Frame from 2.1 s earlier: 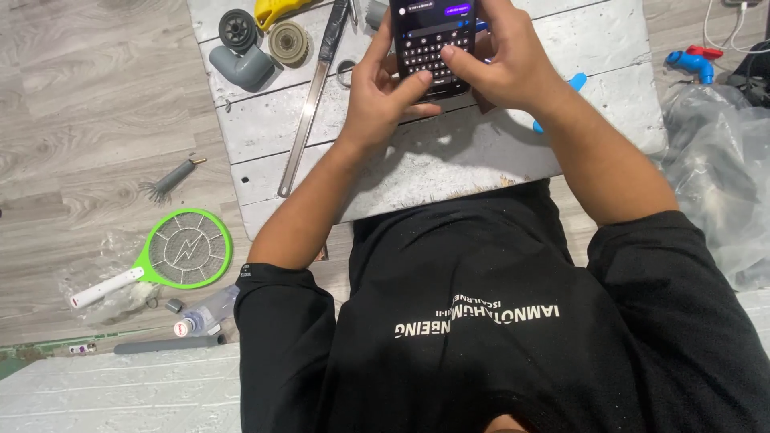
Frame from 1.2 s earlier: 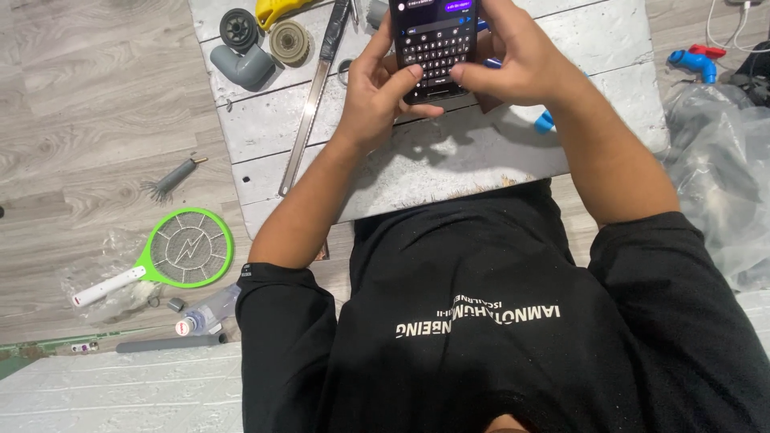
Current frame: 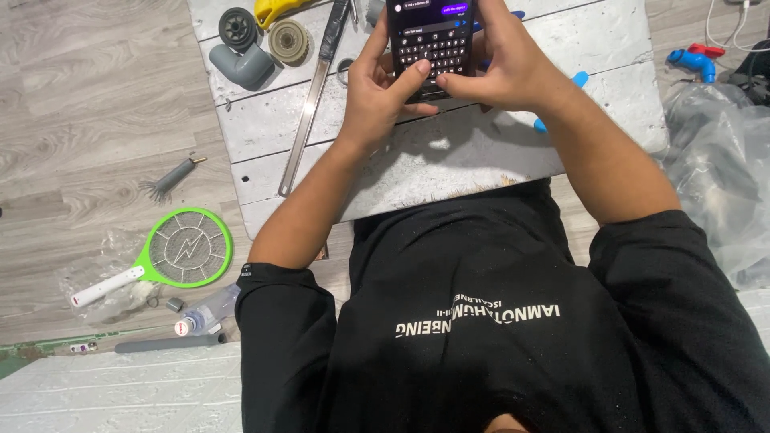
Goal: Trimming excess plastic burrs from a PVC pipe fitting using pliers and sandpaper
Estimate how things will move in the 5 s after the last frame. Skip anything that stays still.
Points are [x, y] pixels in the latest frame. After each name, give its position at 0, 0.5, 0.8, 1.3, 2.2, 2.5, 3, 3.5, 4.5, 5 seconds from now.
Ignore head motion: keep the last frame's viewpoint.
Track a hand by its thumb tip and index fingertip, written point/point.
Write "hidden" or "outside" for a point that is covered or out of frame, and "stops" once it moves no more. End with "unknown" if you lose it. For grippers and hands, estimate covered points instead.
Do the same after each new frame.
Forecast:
left hand: [426, 65]/[393, 3] [419, 70]/[397, 4] [422, 71]/[399, 6] [424, 66]/[398, 3] [420, 63]/[397, 4] [417, 65]/[400, 5] [419, 67]/[402, 5] [420, 73]/[400, 6] [422, 65]/[397, 6] [437, 77]/[394, 1]
right hand: [435, 77]/[437, 3] [448, 66]/[443, 5] [449, 67]/[439, 3] [448, 72]/[438, 3] [435, 82]/[442, 4] [447, 59]/[442, 11] [465, 25]/[447, 9] [452, 50]/[446, 8] [449, 52]/[444, 8] [435, 80]/[437, 9]

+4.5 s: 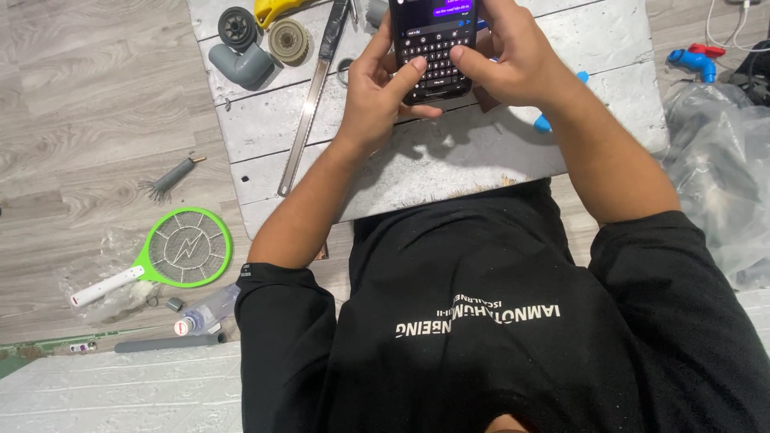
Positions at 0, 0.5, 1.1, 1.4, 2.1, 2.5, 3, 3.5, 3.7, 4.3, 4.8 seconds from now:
left hand: [422, 64]/[397, 5] [437, 77]/[394, 0] [423, 64]/[396, 4] [432, 73]/[390, 2] [419, 63]/[397, 2] [426, 75]/[404, 7] [425, 62]/[399, 9] [429, 65]/[394, 3] [419, 67]/[401, 5] [419, 62]/[398, 4] [420, 71]/[405, 5]
right hand: [449, 51]/[444, 8] [435, 80]/[437, 8] [444, 66]/[438, 4] [434, 81]/[439, 10] [440, 78]/[442, 10] [444, 59]/[446, 5] [431, 66]/[440, 8] [433, 79]/[437, 12] [442, 61]/[442, 4] [448, 59]/[445, 1] [440, 77]/[447, 2]

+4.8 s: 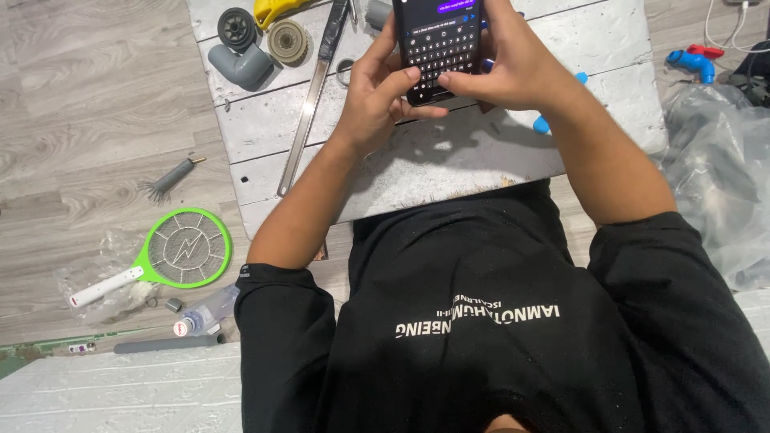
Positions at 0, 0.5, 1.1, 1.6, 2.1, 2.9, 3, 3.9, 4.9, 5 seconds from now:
black smartphone: [438, 30] [433, 30] [434, 30] [433, 30] [511, 30] hidden hidden hidden hidden hidden
gray T-shaped PVC pipe fitting: hidden hidden hidden hidden [389, 45] [392, 42] [390, 43] [383, 40] [381, 59] [383, 60]
blue-handled cutting pliers: hidden hidden hidden hidden hidden [471, 40] [471, 40] [471, 40] [471, 9] [467, 15]
left hand: [419, 72]/[404, 6] [419, 67]/[398, 5] [418, 66]/[399, 3] [415, 67]/[394, 1] [424, 90]/[435, 31] [414, 72]/[383, 18] [413, 78]/[381, 22] [377, 22]/[375, 8] [380, 28]/[401, 44] [385, 29]/[404, 48]
right hand: [439, 78]/[445, 4] [453, 59]/[444, 5] [466, 23]/[447, 8] [442, 59]/[441, 8] [484, 92]/outside [678, 57]/[680, 52] [708, 40]/[708, 38] [473, 49]/outside [464, 24]/outside [462, 29]/outside

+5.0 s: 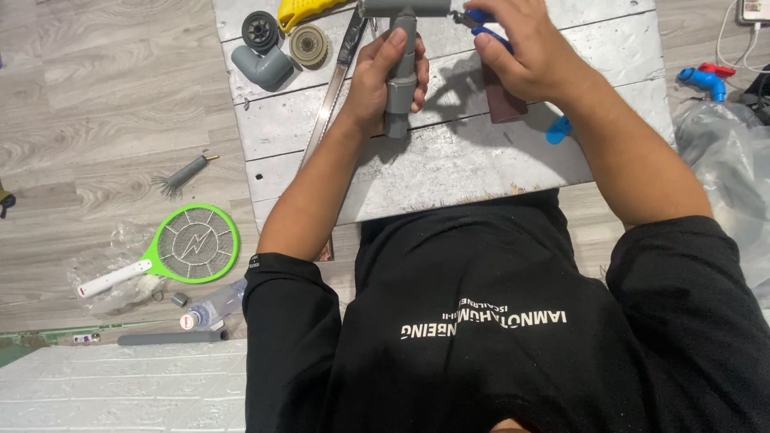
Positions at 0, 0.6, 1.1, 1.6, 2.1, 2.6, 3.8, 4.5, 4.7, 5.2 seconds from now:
left hand: [405, 35]/[422, 54] [415, 39]/[422, 61] [416, 42]/[425, 64] [412, 39]/[427, 36] [413, 35]/[417, 22] [403, 28]/[409, 28] [398, 23]/[409, 29] [400, 23]/[409, 34] [405, 26]/[411, 30] [412, 30]/[415, 24]
right hand: [480, 38]/[471, 9] [480, 45]/[478, 20] [487, 27]/[490, 27] [488, 25]/[474, 10] [488, 36]/[477, 11] [474, 43]/[472, 6] [467, 47]/[468, 7] [473, 35]/[470, 5] [474, 32]/[476, 6] [474, 35]/[484, 18]

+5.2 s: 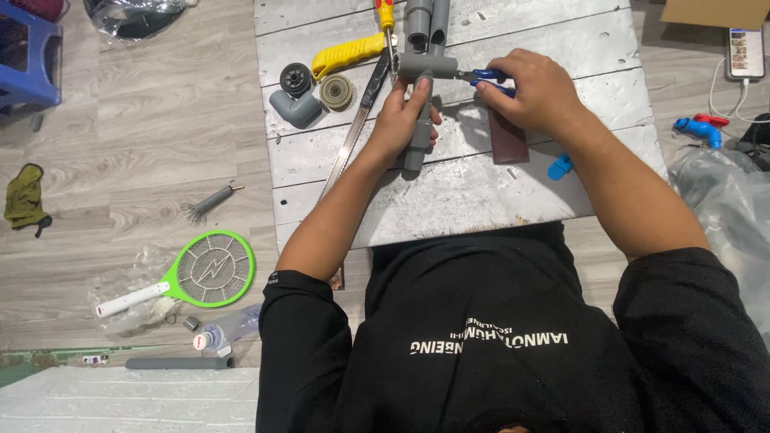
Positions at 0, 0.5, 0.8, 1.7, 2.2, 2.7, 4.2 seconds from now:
left hand: [427, 80]/[429, 76] [427, 81]/[427, 80] [423, 81]/[425, 77] [429, 83]/[429, 100] [427, 82]/[432, 95] [425, 78]/[428, 96] [429, 86]/[438, 124]
right hand: [480, 86]/[489, 72] [475, 97]/[483, 63] [476, 92]/[483, 62] [484, 87]/[483, 88] [482, 90]/[492, 102] [486, 90]/[496, 96] [475, 100]/[486, 90]

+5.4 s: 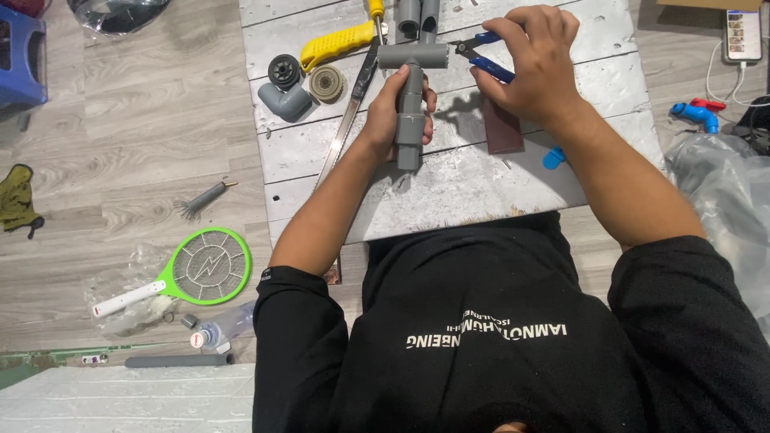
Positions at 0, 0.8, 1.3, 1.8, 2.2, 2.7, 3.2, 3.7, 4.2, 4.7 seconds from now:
left hand: [407, 66]/[428, 89] [415, 72]/[431, 101] [419, 73]/[433, 102] [418, 77]/[425, 111] [418, 74]/[429, 105] [417, 72]/[429, 103] [418, 74]/[427, 105] [419, 73]/[429, 106] [416, 70]/[427, 100] [414, 71]/[426, 99]
right hand: [476, 68]/[489, 26] [477, 70]/[490, 38] [476, 74]/[493, 51] [483, 78]/[496, 58] [483, 72]/[487, 43] [482, 72]/[483, 38] [476, 77]/[479, 36] [484, 77]/[480, 41] [480, 78]/[486, 33] [481, 79]/[485, 35]

